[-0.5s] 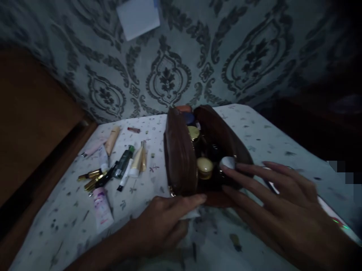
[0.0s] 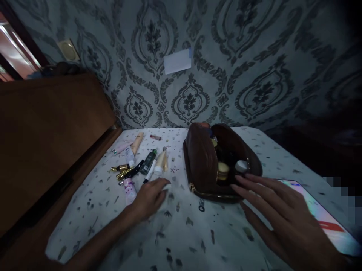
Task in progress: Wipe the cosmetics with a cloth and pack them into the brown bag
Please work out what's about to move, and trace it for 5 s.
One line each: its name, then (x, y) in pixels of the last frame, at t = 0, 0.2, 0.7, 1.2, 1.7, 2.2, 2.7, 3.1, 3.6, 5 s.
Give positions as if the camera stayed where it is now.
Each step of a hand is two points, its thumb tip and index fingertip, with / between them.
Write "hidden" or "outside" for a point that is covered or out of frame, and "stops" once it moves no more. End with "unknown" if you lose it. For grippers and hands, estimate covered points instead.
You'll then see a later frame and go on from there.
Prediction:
white cloth: (167, 187) (158, 168) (160, 184) (157, 197) (161, 199) (161, 201) (130, 183) (112, 172) (100, 195) (151, 224)
gold bottle with dark band: (119, 168) (119, 168) (119, 168) (119, 168) (119, 168) (119, 168) (119, 168) (118, 168) hidden (167, 208)
small pink lip gloss: (156, 137) (156, 137) (156, 137) (156, 137) (156, 137) (157, 139) (156, 147) (165, 172) (164, 172) (168, 174)
beige tube with white cap: (160, 163) (160, 163) (158, 169) (155, 180) (157, 181) (156, 181) (156, 185) stops
left hand: (163, 189)/(172, 185) (157, 174)/(159, 168) (155, 185)/(156, 175) (156, 201)/(158, 191) (157, 204)/(159, 191) (158, 205)/(158, 192) (117, 173)/(123, 163) (112, 173)/(115, 171) (101, 182)/(106, 181) (157, 190)/(159, 191)
right hand: (242, 204)/(227, 188) (209, 218)/(196, 211) (172, 194)/(166, 188) (163, 186)/(160, 179) (157, 147)/(156, 143) (158, 141)/(157, 139) (152, 151)/(155, 150) (160, 178)/(162, 173) (151, 189)/(149, 180) (158, 213)/(157, 198)

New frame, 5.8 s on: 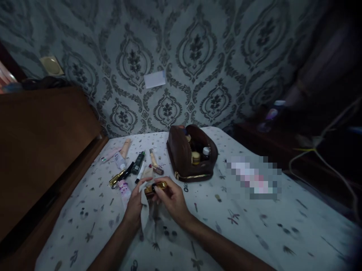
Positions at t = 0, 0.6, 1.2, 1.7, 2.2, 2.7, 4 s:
white cloth: (147, 215) (198, 178) (198, 179) (197, 184) (185, 182) (135, 189) (107, 203)
gold bottle with dark band: (155, 188) (209, 150) (207, 158) (205, 160) stops
shiny gold bottle: (117, 178) (117, 178) (117, 178) (117, 178) (117, 178) (117, 178) (112, 184)
left hand: (154, 187)/(151, 179) (197, 180)/(201, 162) (194, 181)/(203, 163) (191, 187)/(202, 170) (179, 183)/(189, 165) (132, 181)/(134, 171) (110, 192)/(108, 190)
right hand: (155, 187)/(153, 183) (211, 149)/(211, 144) (203, 159)/(202, 160) (213, 164)/(199, 162) (223, 160)/(202, 155) (178, 194)/(168, 193) (152, 204)/(148, 201)

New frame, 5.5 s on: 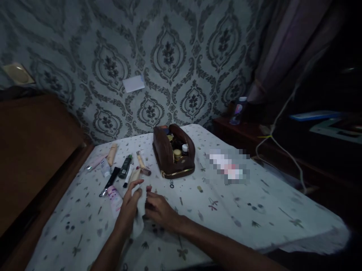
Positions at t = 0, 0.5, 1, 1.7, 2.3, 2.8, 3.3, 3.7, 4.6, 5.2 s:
white cloth: (140, 211) (136, 205) (133, 199) (150, 196) (175, 180) (175, 179) (179, 178) (182, 178) (177, 181) (177, 178)
shiny gold bottle: (148, 205) (149, 195) (147, 192) (159, 185) (184, 146) (183, 148) (188, 144) (183, 146) (194, 139) (184, 149)
right hand: (140, 209)/(143, 213) (146, 200)/(142, 195) (143, 192)/(143, 191) (161, 176)/(163, 181) (186, 143)/(188, 141) (184, 145)/(183, 143) (189, 142)/(188, 138) (185, 145)/(182, 140) (190, 128)/(187, 129) (184, 152)/(178, 151)

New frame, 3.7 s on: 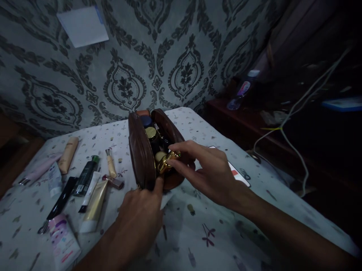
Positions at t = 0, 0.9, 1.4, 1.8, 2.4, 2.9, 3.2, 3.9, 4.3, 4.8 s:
white cloth: (165, 201) (158, 208) (157, 210) (157, 210) (155, 209) (153, 207) (155, 205) (149, 196) (142, 184) (145, 186)
shiny gold bottle: (169, 160) (191, 147) (171, 163) (164, 173) (162, 173) stops
left hand: (153, 205)/(159, 176) (136, 212)/(161, 180) (136, 211)/(160, 180) (136, 210)/(160, 183) (134, 211)/(159, 183) (136, 209)/(157, 178) (138, 207)/(157, 173) (134, 196)/(158, 165) (122, 187)/(150, 160) (126, 191)/(156, 159)
right hand: (172, 160)/(167, 150) (184, 125)/(177, 125) (170, 170)/(158, 169) (159, 179)/(157, 180) (161, 175)/(160, 180) (167, 175)/(168, 184) (170, 174)/(166, 179) (181, 173)/(169, 183) (184, 181)/(165, 183) (183, 180)/(164, 185)

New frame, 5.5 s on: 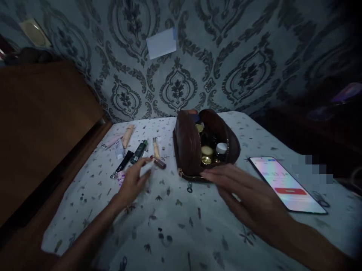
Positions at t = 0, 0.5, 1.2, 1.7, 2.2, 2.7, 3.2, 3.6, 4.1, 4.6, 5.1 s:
white cloth: (145, 172) (162, 170) (155, 191) (164, 190) (155, 188) (174, 204) (170, 196) (170, 192) (181, 208) (125, 177) (121, 177)
small pink lip gloss: (159, 163) (160, 170) (163, 183) (164, 185) (165, 188) (199, 144) hidden hidden hidden hidden hidden
pink and white tube: (121, 177) (121, 177) (121, 177) (121, 177) (121, 177) (121, 177) (121, 177) (121, 177) (121, 177) (121, 177) (124, 196)
left hand: (149, 169)/(153, 160) (156, 168)/(165, 164) (157, 165)/(157, 176) (174, 190)/(168, 168) (148, 165)/(162, 172) (176, 191)/(177, 181) (173, 188)/(178, 183) (173, 192)/(175, 182) (171, 208)/(186, 204) (122, 180)/(126, 174) (124, 180)/(121, 175)
right hand: (219, 184)/(201, 177) (169, 194)/(160, 193) (157, 208)/(164, 199) (169, 190)/(168, 182) (157, 207)/(160, 200) (191, 155)/(196, 150) (203, 121)/(202, 118) (209, 106)/(211, 109) (176, 188)/(175, 192) (155, 197)/(155, 202) (155, 200)/(155, 204)

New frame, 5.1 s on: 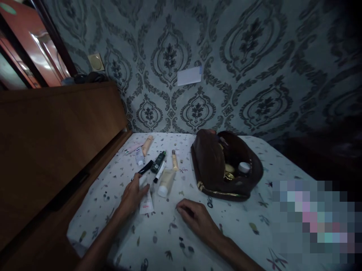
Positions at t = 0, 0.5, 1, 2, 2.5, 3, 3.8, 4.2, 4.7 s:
white cloth: (144, 181) (183, 204) (178, 199) (174, 187) (173, 186) (180, 197) (196, 222) (217, 211) (238, 199)
pink and white tube: (146, 200) (180, 227) (199, 197) (193, 194) (193, 194) (194, 192) (208, 193) (289, 161) (268, 146)
left hand: (148, 185)/(144, 180) (190, 204)/(188, 197) (184, 197)/(184, 196) (174, 178)/(174, 172) (179, 179)/(175, 175) unknown
right hand: (178, 208)/(177, 214) (177, 218)/(179, 204) (197, 194)/(200, 192) (200, 196)/(198, 193) (195, 200)/(196, 196) (200, 194)/(193, 188) (221, 203)/(205, 189) (310, 165)/(308, 157) (275, 150)/(275, 144)

